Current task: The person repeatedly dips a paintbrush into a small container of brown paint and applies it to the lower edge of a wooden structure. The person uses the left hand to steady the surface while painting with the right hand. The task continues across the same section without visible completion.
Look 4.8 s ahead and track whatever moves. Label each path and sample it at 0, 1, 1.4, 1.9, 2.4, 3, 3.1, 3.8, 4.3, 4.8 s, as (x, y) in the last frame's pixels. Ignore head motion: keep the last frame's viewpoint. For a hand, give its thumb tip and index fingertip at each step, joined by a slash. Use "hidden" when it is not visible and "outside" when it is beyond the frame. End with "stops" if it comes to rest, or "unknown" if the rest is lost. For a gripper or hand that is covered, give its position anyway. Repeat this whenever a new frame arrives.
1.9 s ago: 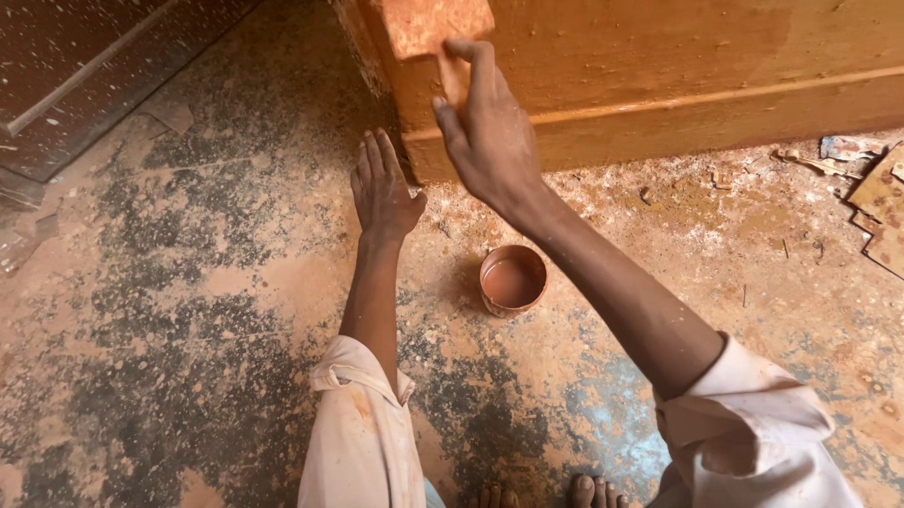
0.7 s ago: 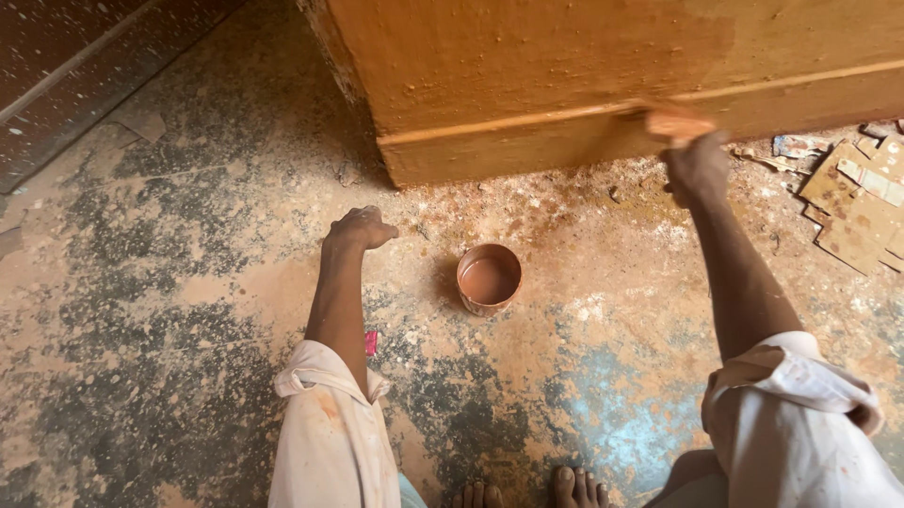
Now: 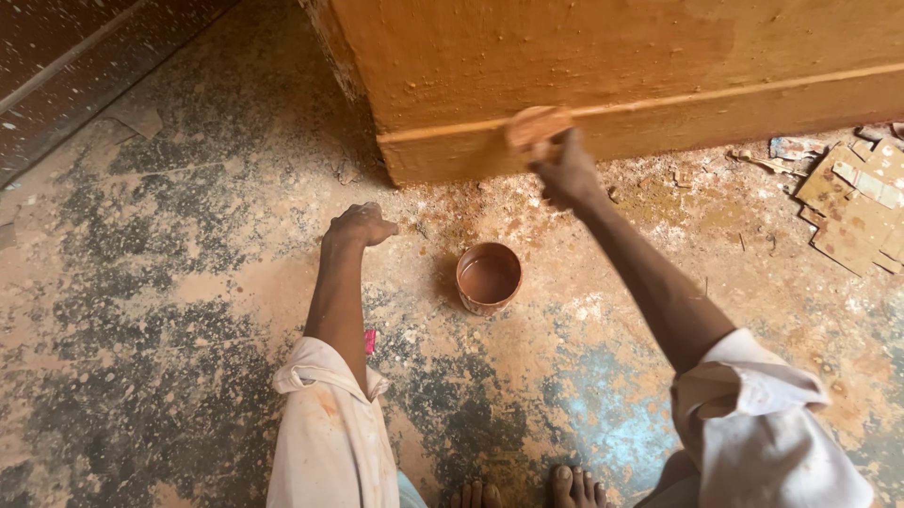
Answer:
wide paintbrush with wooden handle: (540, 133) (664, 111) (687, 89) (404, 142) (597, 98) (622, 68) (555, 74) (504, 107) (739, 110) (473, 112)
left hand: (396, 234)/(379, 222) (399, 235)/(383, 218) (405, 175)/(371, 106) (397, 184)/(343, 116) (398, 194)/(347, 122) (383, 178)/(330, 113) (379, 180)/(325, 116) (393, 187)/(338, 122) (405, 186)/(359, 116) (394, 189)/(339, 119)
right hand: (536, 152)/(553, 134) (670, 167)/(693, 157) (656, 150)/(684, 124) (435, 198)/(433, 153) (605, 156)/(623, 122) (601, 143)/(618, 115) (543, 158)/(562, 119) (529, 165)/(535, 123) (702, 167)/(728, 138) (476, 186)/(487, 151)

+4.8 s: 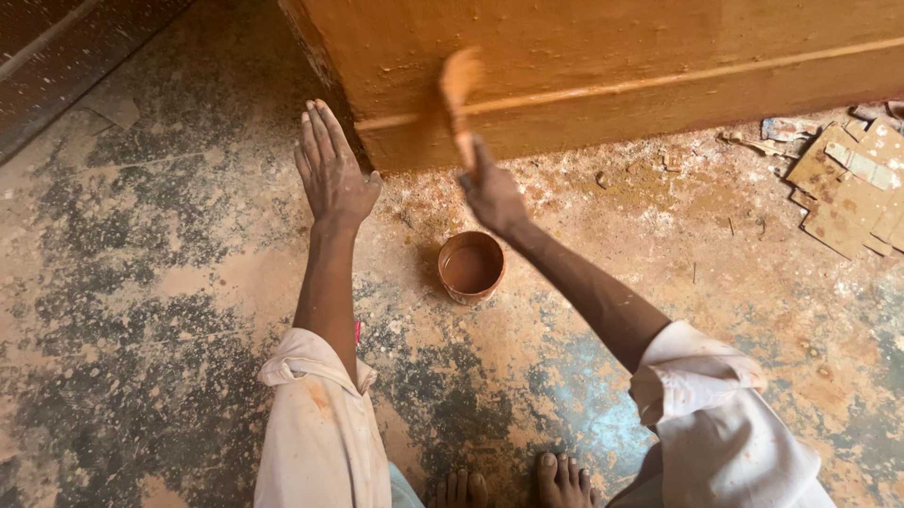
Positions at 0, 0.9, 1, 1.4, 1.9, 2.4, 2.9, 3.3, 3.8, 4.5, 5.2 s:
wide paintbrush with wooden handle: (456, 96) (742, 108) (721, 97) (496, 90) (422, 77) (653, 63) (534, 55) (370, 100) (558, 86) (505, 68) (565, 78)
left hand: (377, 175)/(318, 103) (385, 181)/(326, 109) (385, 180)/(325, 108) (381, 176)/(327, 103) (367, 178)/(320, 105) (384, 185)/(328, 113) (375, 177)/(312, 106) (355, 186)/(285, 113) (374, 187)/(314, 114) (370, 185)/(306, 113) (363, 190)/(303, 114)
right hand: (461, 172)/(471, 136) (702, 151)/(728, 132) (690, 146)/(716, 124) (492, 156)/(499, 130) (448, 120)/(454, 138) (657, 94)/(626, 123) (514, 104)/(515, 138) (386, 155)/(398, 180) (572, 130)/(570, 155) (499, 124)/(507, 151) (578, 117)/(581, 145)

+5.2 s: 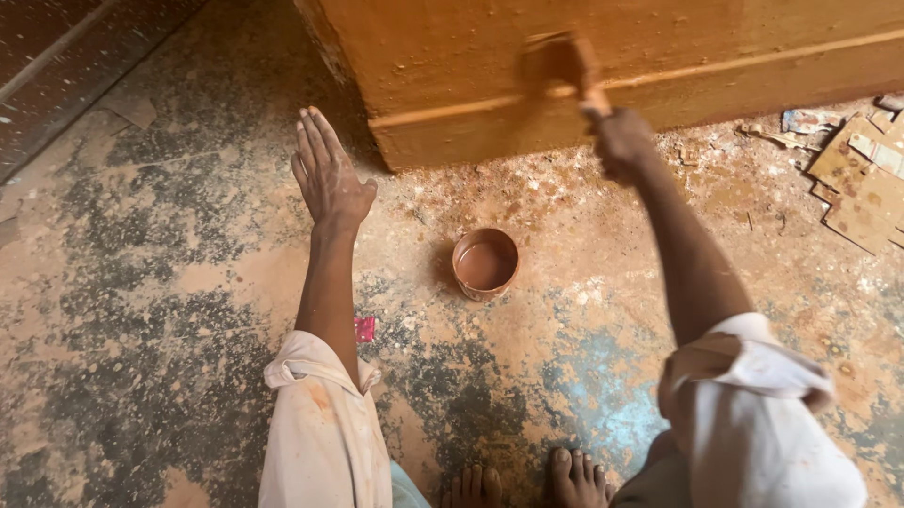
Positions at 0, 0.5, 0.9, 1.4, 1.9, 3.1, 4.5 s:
wide paintbrush with wooden handle: (573, 68) (710, 46) (422, 63) (533, 48) (742, 52) (411, 88) (428, 113)
left hand: (373, 184)/(313, 110) (387, 177)/(333, 102) (355, 181)/(295, 106) (360, 183)/(299, 107) (376, 180)/(319, 104) (378, 166)/(320, 95) (366, 176)/(301, 106)
right hand: (587, 108)/(591, 135) (681, 86)/(661, 107) (424, 121)/(436, 133) (549, 90)/(540, 120) (718, 90)/(698, 107) (424, 155)/(446, 129) (470, 155)/(464, 124)

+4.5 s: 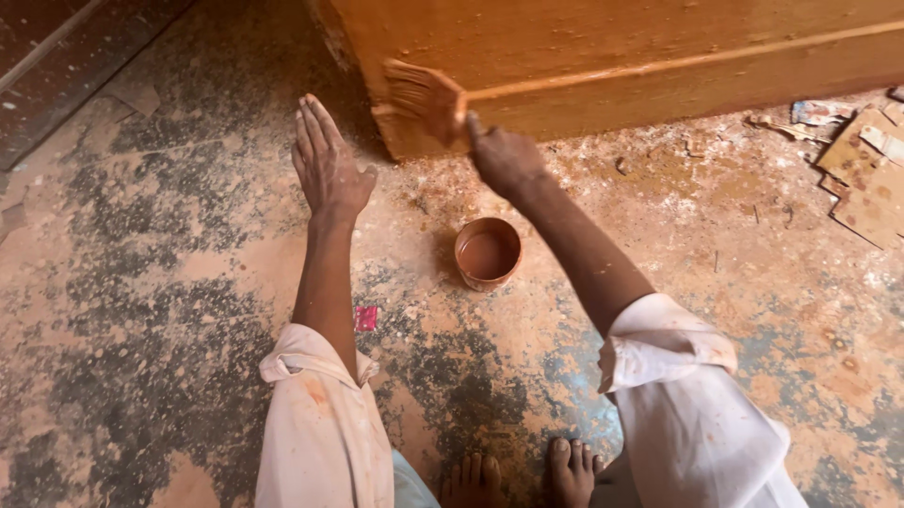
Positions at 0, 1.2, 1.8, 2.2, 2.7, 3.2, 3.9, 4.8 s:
wide paintbrush with wooden handle: (435, 104) (397, 107) (676, 57) (638, 31) (444, 66) (727, 47) (459, 134) (552, 116)
left hand: (372, 168)/(307, 96) (373, 167)/(308, 93) (385, 165)/(322, 92) (387, 163)/(322, 93) (385, 167)/(322, 94) (386, 166)/(323, 96) (385, 174)/(326, 98) (402, 223)/(377, 151)
right hand: (477, 148)/(471, 116) (429, 168)/(436, 139) (675, 124)/(677, 132) (608, 91)/(616, 106) (459, 115)/(470, 131) (682, 83)/(668, 107) (494, 153)/(517, 148) (541, 157)/(550, 177)

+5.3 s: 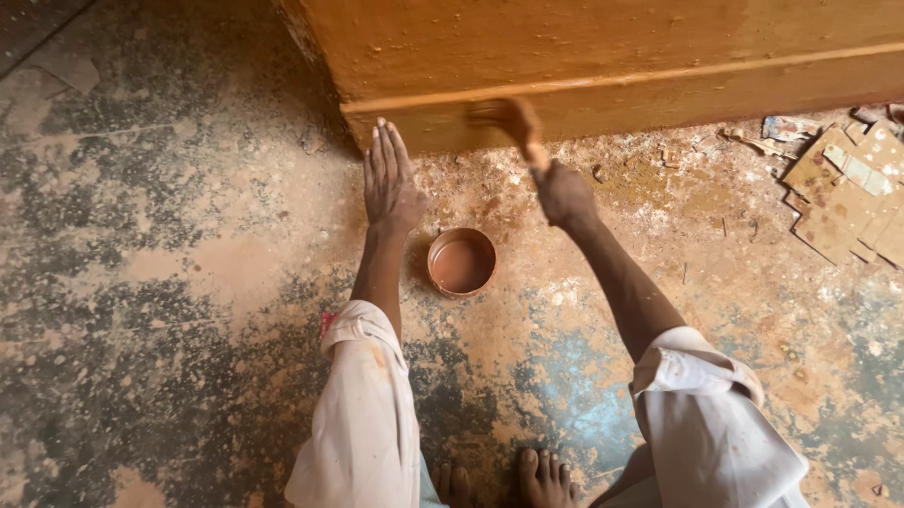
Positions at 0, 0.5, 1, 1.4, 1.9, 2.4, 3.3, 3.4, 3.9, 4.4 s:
wide paintbrush with wooden handle: (520, 126) (560, 130) (514, 132) (635, 137) (411, 148) (519, 128) (505, 238) (501, 240) (460, 268) (497, 246)
left hand: (404, 184)/(387, 121) (396, 192)/(377, 124) (394, 202)/(364, 129) (394, 194)/(374, 119) (372, 195)/(326, 125) (378, 193)/(339, 114) (352, 218)/(311, 170) (354, 217)/(312, 170) (359, 218)/(320, 174) (360, 222)/(331, 200)
right hand: (535, 169)/(552, 175) (545, 177)/(561, 183) (531, 177)/(553, 174) (617, 159)/(613, 180) (438, 192)/(463, 193) (526, 166)/(542, 182) (567, 240)/(559, 238) (553, 236)/(552, 239) (482, 274)/(485, 248) (490, 258)/(488, 252)

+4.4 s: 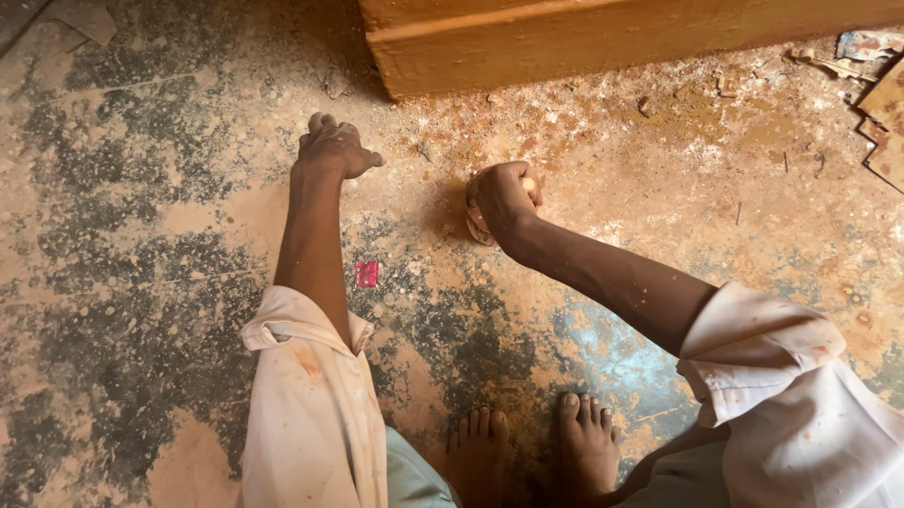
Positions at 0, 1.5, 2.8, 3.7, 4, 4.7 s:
wide paintbrush with wooden handle: (527, 188) (532, 191) (509, 193) (552, 160) (556, 159) (573, 154)
right hand: (519, 201)/(517, 194) (498, 196)/(508, 183) (522, 170)/(546, 172) (599, 146)/(609, 133) (601, 142)/(579, 132) (632, 135)/(638, 127)

